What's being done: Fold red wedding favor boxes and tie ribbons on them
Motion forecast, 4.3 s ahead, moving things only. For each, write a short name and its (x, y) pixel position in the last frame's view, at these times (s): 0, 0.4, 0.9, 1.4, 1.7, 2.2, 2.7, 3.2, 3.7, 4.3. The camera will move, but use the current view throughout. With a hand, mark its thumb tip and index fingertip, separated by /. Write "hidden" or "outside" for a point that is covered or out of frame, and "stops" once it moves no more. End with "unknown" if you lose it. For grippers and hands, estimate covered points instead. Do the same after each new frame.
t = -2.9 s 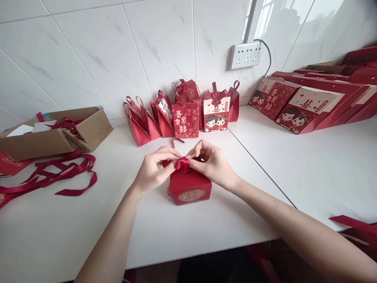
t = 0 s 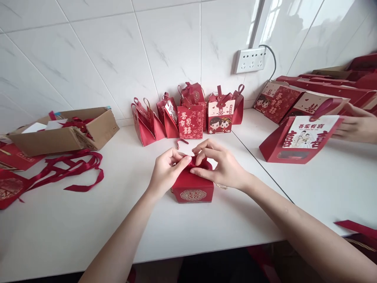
red favor box with gold emblem, ribbon bow and rope handles: (193, 184) (195, 182) (196, 183) (196, 181) (196, 182) (197, 181) (200, 185) (201, 187) (203, 186) (204, 188)
left hand: (193, 158)/(181, 166) (192, 157)/(181, 166) (189, 156)/(179, 166) (185, 159)/(175, 167) (183, 163)/(172, 170) (185, 173)/(169, 176) (184, 169)/(181, 169) (197, 169)/(193, 173) (199, 173)/(205, 163) (197, 171)/(199, 163)
right hand: (193, 171)/(199, 169) (195, 166)/(196, 165) (197, 166)/(197, 168) (202, 163)/(202, 167) (207, 162)/(206, 168) (211, 166)/(208, 173) (213, 155)/(225, 169) (215, 156)/(223, 161) (204, 146)/(211, 149) (209, 176)/(208, 177)

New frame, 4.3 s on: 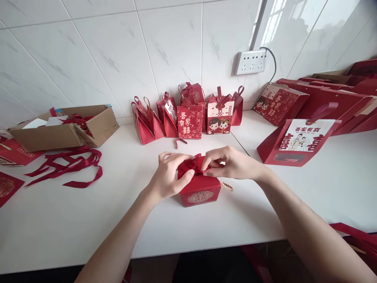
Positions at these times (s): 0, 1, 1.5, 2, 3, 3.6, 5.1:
red favor box with gold emblem, ribbon bow and rope handles: (199, 185) (200, 181) (199, 181) (198, 179) (198, 182) (198, 185) (209, 206)
left hand: (193, 169)/(196, 161) (191, 166)/(190, 160) (183, 159)/(179, 157) (186, 168)/(174, 182) (181, 176)/(165, 186) (191, 163)/(190, 166) (206, 190)/(215, 196)
right hand: (204, 173)/(203, 174) (201, 171)/(222, 170) (202, 173)/(223, 169) (201, 166)/(215, 170) (212, 170)/(223, 171) (210, 151)/(212, 156) (192, 168)/(195, 178)

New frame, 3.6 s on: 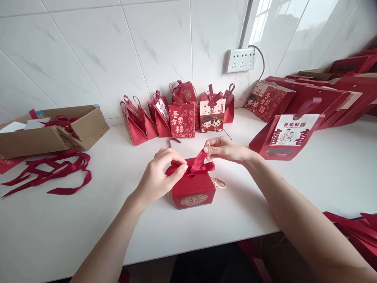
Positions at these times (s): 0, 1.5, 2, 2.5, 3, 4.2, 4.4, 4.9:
red favor box with gold emblem, ribbon bow and rope handles: (193, 186) (204, 207) (206, 205) (206, 205) (204, 204) (207, 206) stops
left hand: (184, 164)/(183, 167) (201, 190)/(210, 196) (199, 189)/(210, 196) (198, 189)/(205, 178) (176, 173)/(168, 188) (169, 173)/(165, 182) (186, 175)/(186, 181) (200, 188)/(213, 190)
right hand: (203, 150)/(206, 155) (185, 169)/(189, 179) (191, 171)/(196, 176) (214, 157)/(233, 177) (225, 190)/(240, 206) (228, 169)/(225, 174) (219, 179)/(221, 176) (202, 171)/(211, 172)

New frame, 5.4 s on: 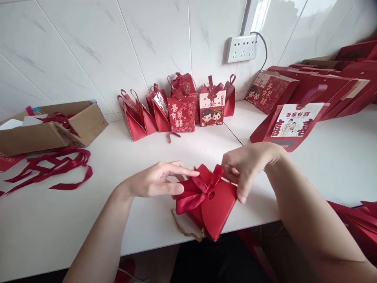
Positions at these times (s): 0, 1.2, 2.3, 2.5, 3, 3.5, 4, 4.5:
red favor box with gold emblem, ribbon bow and rope handles: (209, 200) (190, 165) (189, 177) stops
left hand: (184, 189)/(196, 178) (177, 162)/(167, 175) (190, 167)/(190, 170) (190, 169)/(188, 170) stops
right hand: (237, 202)/(245, 180) (201, 140)/(206, 145) (219, 206)/(206, 203) (223, 174)/(222, 194) (211, 192)/(219, 209) (219, 205)/(213, 225) (172, 206)/(169, 238) (168, 205)/(170, 237)

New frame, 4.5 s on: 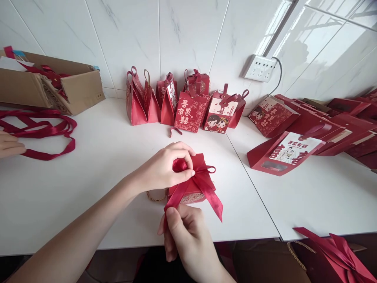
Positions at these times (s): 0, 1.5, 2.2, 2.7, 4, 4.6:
red favor box with gold emblem, ribbon bow and rope handles: (191, 179) (190, 182) (188, 185) (187, 185) (189, 188) (197, 188)
left hand: (192, 171)/(188, 172) (180, 157)/(173, 162) (170, 160)/(163, 159) (170, 163)/(157, 181) (183, 207)/(169, 225) (169, 224)/(161, 235)
right hand: (167, 203)/(158, 237) (207, 160)/(215, 181) (209, 162)/(211, 176) (206, 167)/(211, 184) (191, 207)/(193, 151) (204, 210)/(225, 159)

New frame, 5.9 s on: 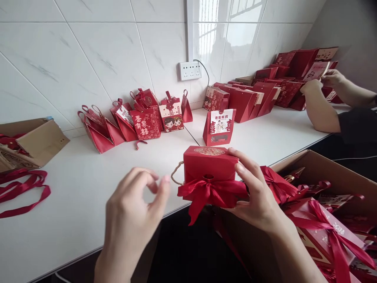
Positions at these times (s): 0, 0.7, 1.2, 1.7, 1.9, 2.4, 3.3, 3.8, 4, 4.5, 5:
red favor box with gold emblem, ribbon bow and rope handles: (211, 175) (201, 191) (197, 201) (196, 199) (195, 200) (200, 194) (219, 187) (223, 189) (223, 189) (222, 190) (222, 193)
left hand: (163, 180)/(157, 192) (190, 215)/(182, 228) (178, 194)/(181, 201) (169, 201)/(185, 202) (174, 206)/(181, 209) (170, 182)/(168, 178) (231, 225)/(235, 232) (231, 227)/(237, 235) (231, 226)/(237, 235) (231, 228)/(238, 236) (233, 233)/(240, 246)
right hand: (218, 193)/(237, 165) (211, 205)/(210, 172) (207, 218)/(201, 179) (207, 217)/(202, 176) (205, 218)/(199, 177) (210, 211)/(210, 172) (227, 206)/(253, 169) (227, 211)/(256, 168) (228, 210)/(255, 169) (229, 209)/(253, 169) (230, 212)/(252, 170)

